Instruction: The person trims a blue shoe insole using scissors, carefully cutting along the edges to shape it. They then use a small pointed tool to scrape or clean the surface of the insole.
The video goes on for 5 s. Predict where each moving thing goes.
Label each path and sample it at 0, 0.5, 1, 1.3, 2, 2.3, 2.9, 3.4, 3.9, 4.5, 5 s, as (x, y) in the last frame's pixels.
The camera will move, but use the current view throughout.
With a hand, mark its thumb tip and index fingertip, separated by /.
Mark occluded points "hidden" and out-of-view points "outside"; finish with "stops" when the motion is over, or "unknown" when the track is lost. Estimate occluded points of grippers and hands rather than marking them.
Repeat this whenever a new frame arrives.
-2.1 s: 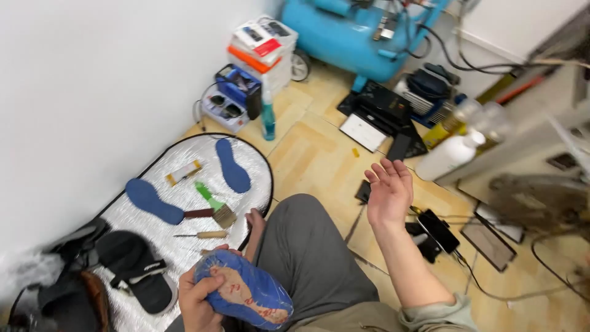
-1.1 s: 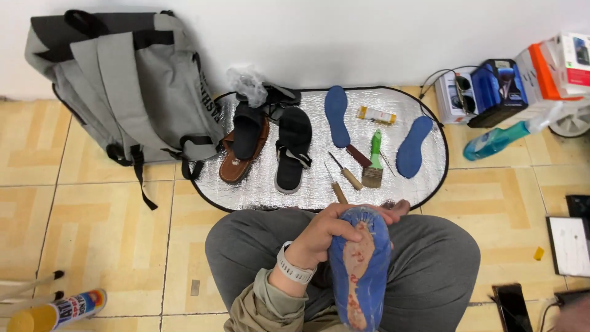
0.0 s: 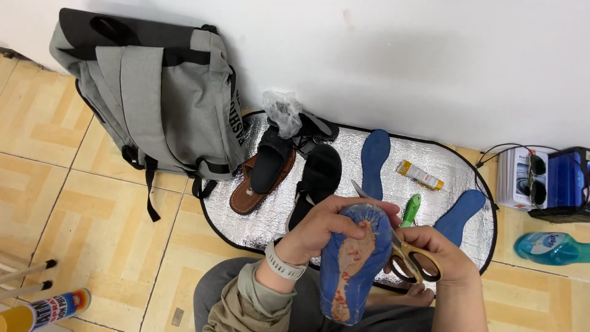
blue shoe with worn tan-patched sole: (354, 262) (350, 250) (353, 247) (356, 237) (357, 221) (356, 219) (361, 226) (367, 229) (366, 230) (365, 246) (354, 254)
gold-handled scissors: (396, 242) (389, 240) (403, 217) (406, 235) (393, 234) (391, 235) (400, 234) (388, 235) (388, 238) (399, 241) (398, 250)
left hand: (354, 237)/(391, 211) (357, 234)/(388, 212) (359, 235)/(384, 207) (365, 234)/(383, 204) (365, 230)/(380, 199) (365, 228)/(377, 198) (367, 229)/(379, 199) (373, 237)/(388, 205) (374, 236)/(385, 209) (374, 251)/(391, 230) (364, 254)/(377, 251)
right hand: (410, 260)/(390, 253) (414, 263)/(397, 264) (396, 242)/(396, 221) (385, 263)/(420, 233) (390, 252)/(406, 240) (390, 249)/(405, 241) (376, 263)/(407, 232) (368, 259)/(398, 237) (372, 251)/(400, 245) (382, 274)/(408, 240) (390, 280)/(415, 256)

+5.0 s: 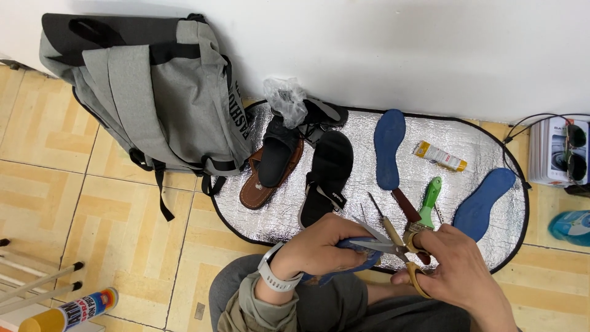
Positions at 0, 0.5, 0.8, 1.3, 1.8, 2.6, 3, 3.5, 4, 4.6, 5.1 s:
blue shoe with worn tan-patched sole: (348, 259) (344, 264) (344, 264) (348, 262) (346, 264) (345, 261) (351, 252) (374, 252) (379, 237) (367, 237) (364, 250)
gold-handled scissors: (401, 250) (401, 253) (400, 253) (405, 251) (399, 250) (403, 245) (419, 228) (428, 230) (449, 212) (423, 224) (423, 234)
left hand: (359, 260)/(374, 255) (358, 263)/(366, 259) (359, 262)/(368, 260) (360, 261)/(379, 250) (360, 263)/(375, 255) (359, 258)/(378, 245) (357, 245)/(383, 222) (357, 218)/(354, 197) (390, 256)/(381, 205) (368, 262)/(378, 210) (355, 273)/(379, 224)
right hand: (393, 283)/(420, 257) (391, 288)/(421, 264) (394, 289)/(423, 264) (401, 273)/(424, 260) (393, 280)/(420, 254) (413, 256)/(425, 248) (397, 261)/(421, 234) (388, 256)/(394, 222) (415, 228)/(417, 209) (409, 241)/(439, 228) (416, 248)/(441, 242)

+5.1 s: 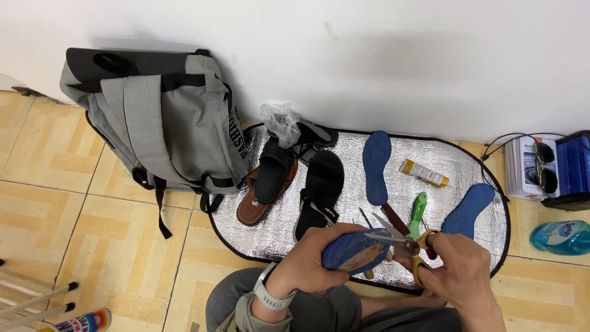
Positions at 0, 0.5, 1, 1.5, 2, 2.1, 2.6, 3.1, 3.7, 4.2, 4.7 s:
blue shoe with worn tan-patched sole: (352, 256) (338, 267) (334, 267) (335, 267) (338, 268) (339, 268) (339, 269) (340, 265) (345, 264) (351, 259) (355, 254)
gold-handled scissors: (408, 243) (404, 243) (402, 240) (400, 235) (410, 235) (415, 228) (402, 244) (405, 239) (400, 245) (416, 238) (400, 239)
left hand: (344, 278)/(365, 232) (335, 287)/(357, 238) (332, 286)/(351, 237) (333, 282)/(352, 234) (335, 284)/(356, 238) (337, 287)/(358, 238) (336, 287)/(359, 238) (339, 283)/(358, 236) (342, 284)/(362, 239) (347, 280)/(364, 231) (355, 274)/(366, 229)
right hand: (402, 256)/(424, 250) (413, 254)/(425, 246) (415, 244)/(427, 238) (414, 241)/(423, 235) (418, 241)/(424, 234) (401, 243)/(422, 228) (392, 258)/(412, 245) (409, 240)/(425, 248) (386, 270)/(406, 250) (395, 262)/(411, 233) (385, 257)/(406, 249)

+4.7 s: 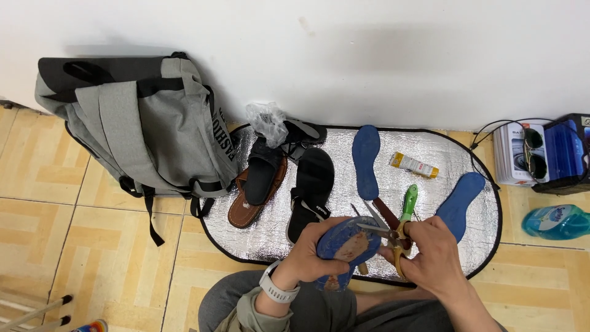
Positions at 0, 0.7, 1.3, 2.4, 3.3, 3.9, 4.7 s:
blue shoe with worn tan-patched sole: (346, 251) (346, 255) (345, 255) (346, 256) (340, 261) stops
gold-handled scissors: (391, 233) (395, 232) (406, 231) (402, 236) (399, 229) (404, 229) (397, 228)
right hand: (377, 252)/(398, 242) (390, 240)/(407, 241) (390, 247)/(412, 228) (384, 250)/(411, 238) (402, 230)/(417, 233) (392, 239)/(416, 233) (396, 230)/(411, 231)

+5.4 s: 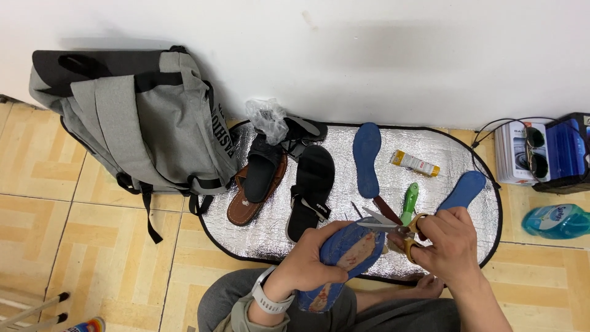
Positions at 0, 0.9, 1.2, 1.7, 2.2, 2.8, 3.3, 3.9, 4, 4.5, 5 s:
blue shoe with worn tan-patched sole: (343, 263) (340, 266) (343, 267) (345, 265) (347, 264) (345, 262) (343, 236) (304, 235) (309, 237) (318, 215) (353, 240)
gold-handled scissors: (400, 230) (402, 230) (406, 229) (404, 238) (403, 244) (407, 225) (407, 222) (397, 218) (396, 218) (407, 210) (391, 226)
left hand: (345, 277)/(356, 228) (342, 280)/(359, 241) (343, 285)/(363, 239) (343, 282)/(362, 239) (340, 284)/(362, 242) (341, 283)/(362, 240) (340, 257)/(351, 212) (324, 237)/(323, 188) (328, 242)/(345, 191) (321, 228)/(315, 181) (357, 250)/(348, 211)
right hand: (396, 234)/(414, 231) (410, 232)/(419, 233) (404, 230)/(418, 231) (392, 269)/(411, 248) (395, 264)/(415, 254) (400, 255)/(408, 230) (422, 228)/(427, 227) (416, 223)/(427, 216) (414, 226)/(424, 216) (408, 222)/(426, 216) (373, 250)/(372, 222)

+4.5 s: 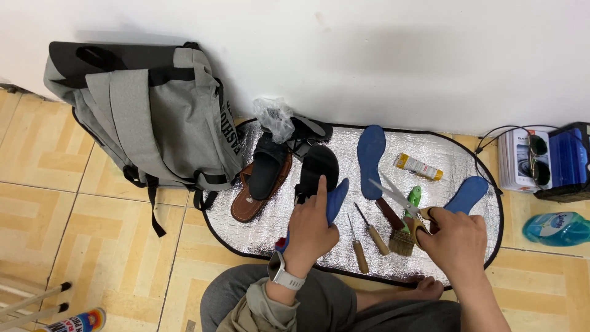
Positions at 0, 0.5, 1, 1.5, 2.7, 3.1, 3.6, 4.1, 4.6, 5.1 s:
blue shoe with worn tan-patched sole: (323, 212) (356, 237) (360, 244) (348, 229) (328, 235) (328, 238) (328, 242) (331, 241) (333, 243) (335, 246)
gold-handled scissors: (410, 209) (394, 225) (417, 218) (394, 227) (388, 241) (389, 243) (385, 245) (386, 242) (384, 245) (381, 246)
left hand: (325, 225)/(320, 179) (361, 247)/(353, 208) (346, 239)/(354, 209) (349, 230)/(347, 201) (335, 249)/(347, 231) (334, 251)/(347, 235) (331, 254)/(346, 237) (334, 254)/(350, 237) (332, 254)/(336, 246) (334, 256)/(349, 238)
right hand: (412, 222)/(429, 216) (376, 248)/(376, 220) (393, 237)/(394, 218) (393, 233)/(405, 223) (407, 249)/(407, 240) (408, 251)/(409, 245) (408, 256)/(406, 245) (384, 255)/(400, 245) (401, 249)/(403, 247) (377, 263)/(396, 249)

